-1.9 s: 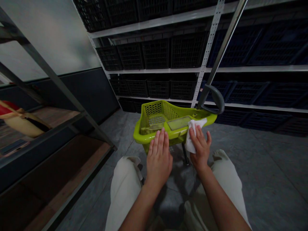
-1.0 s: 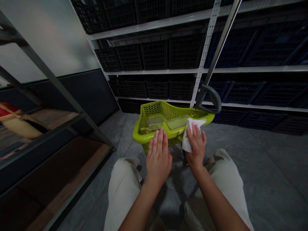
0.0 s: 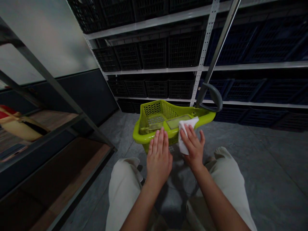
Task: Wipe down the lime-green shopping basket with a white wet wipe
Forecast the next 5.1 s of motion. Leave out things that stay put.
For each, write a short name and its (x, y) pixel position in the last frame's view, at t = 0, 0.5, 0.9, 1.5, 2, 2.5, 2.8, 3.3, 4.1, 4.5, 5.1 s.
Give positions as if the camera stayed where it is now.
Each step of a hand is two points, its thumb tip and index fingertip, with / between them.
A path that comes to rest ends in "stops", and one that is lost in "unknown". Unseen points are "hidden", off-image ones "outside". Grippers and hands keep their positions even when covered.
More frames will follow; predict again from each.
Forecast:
white wet wipe: (186, 132) (176, 135) (197, 128) (197, 127) (195, 130) (183, 132) (190, 129) (198, 128) (180, 133) (198, 128) (197, 127)
right hand: (184, 142)/(181, 130) (173, 148)/(169, 136) (193, 137)/(194, 124) (194, 136)/(195, 123) (193, 138)/(192, 125) (181, 143)/(178, 132) (186, 138)/(186, 125) (195, 136)/(195, 124) (178, 144)/(174, 133) (194, 137)/(194, 125) (195, 135)/(196, 124)

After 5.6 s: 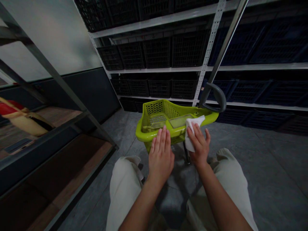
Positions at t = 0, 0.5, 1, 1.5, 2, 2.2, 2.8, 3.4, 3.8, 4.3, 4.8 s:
white wet wipe: (192, 130) (183, 132) (179, 134) (196, 128) (200, 128) (193, 130) (197, 129) (200, 128) (181, 133) (180, 133) (184, 132)
right hand: (190, 139)/(188, 128) (182, 144)/(178, 133) (177, 145)/(174, 133) (193, 137)/(192, 124) (198, 136)/(198, 124) (189, 139)/(189, 126) (194, 137)/(194, 125) (197, 138)/(196, 125) (180, 145)/(176, 133) (176, 145)/(174, 134) (180, 142)/(179, 129)

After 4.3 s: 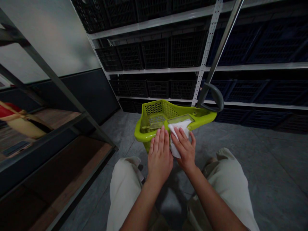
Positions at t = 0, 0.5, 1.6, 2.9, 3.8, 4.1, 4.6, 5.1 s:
white wet wipe: (178, 134) (182, 133) (192, 130) (175, 134) (195, 130) (176, 135) (182, 132) (194, 128)
right hand: (175, 145)/(172, 134) (179, 142)/(177, 130) (189, 139)/(188, 126) (173, 146)/(170, 134) (193, 138)/(191, 125) (173, 146)/(170, 134) (179, 143)/(176, 130) (192, 137)/(190, 124)

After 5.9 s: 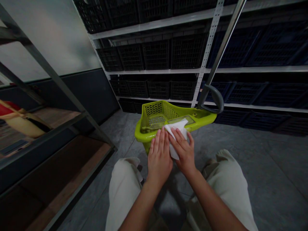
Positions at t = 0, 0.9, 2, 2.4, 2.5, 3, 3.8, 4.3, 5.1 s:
white wet wipe: (175, 135) (191, 131) (181, 133) (185, 133) (175, 135) (179, 134) (192, 131) (181, 134) (198, 128)
right hand: (173, 147)/(169, 134) (189, 140)/(187, 127) (179, 144)/(175, 132) (182, 143)/(180, 129) (173, 148)/(168, 135) (177, 145)/(173, 132) (190, 141)/(188, 128) (179, 145)/(176, 132) (195, 138)/(195, 124)

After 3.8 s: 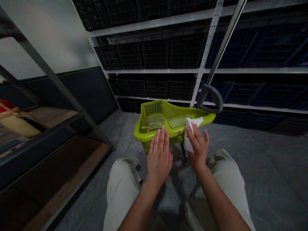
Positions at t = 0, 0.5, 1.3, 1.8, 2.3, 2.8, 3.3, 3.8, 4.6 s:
white wet wipe: (191, 131) (181, 133) (197, 128) (196, 129) (185, 131) (178, 133) (174, 134) (176, 133) (191, 130)
right hand: (189, 141)/(187, 128) (179, 144)/(175, 132) (194, 138)/(194, 124) (194, 138)/(192, 124) (184, 142)/(180, 128) (177, 144)/(172, 131) (171, 147)/(166, 134) (175, 145)/(171, 131) (189, 139)/(187, 126)

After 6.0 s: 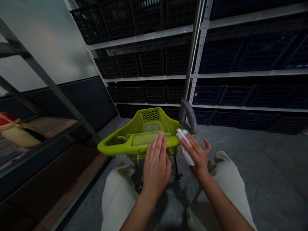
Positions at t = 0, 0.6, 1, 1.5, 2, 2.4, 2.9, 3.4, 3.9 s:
white wet wipe: (185, 145) (193, 140) (183, 141) (185, 141) (186, 141) (180, 141) (179, 143) (179, 142) (180, 140)
left hand: (164, 155)/(166, 137) (167, 155)/(169, 136) stops
right hand: (184, 149)/(181, 140) (192, 147)/(190, 135) (183, 151)/(179, 140) (184, 150)/(180, 138) (185, 148)/(182, 137) (178, 151)/(174, 139) (178, 152)/(173, 140) (176, 151)/(173, 139) (178, 149)/(175, 137)

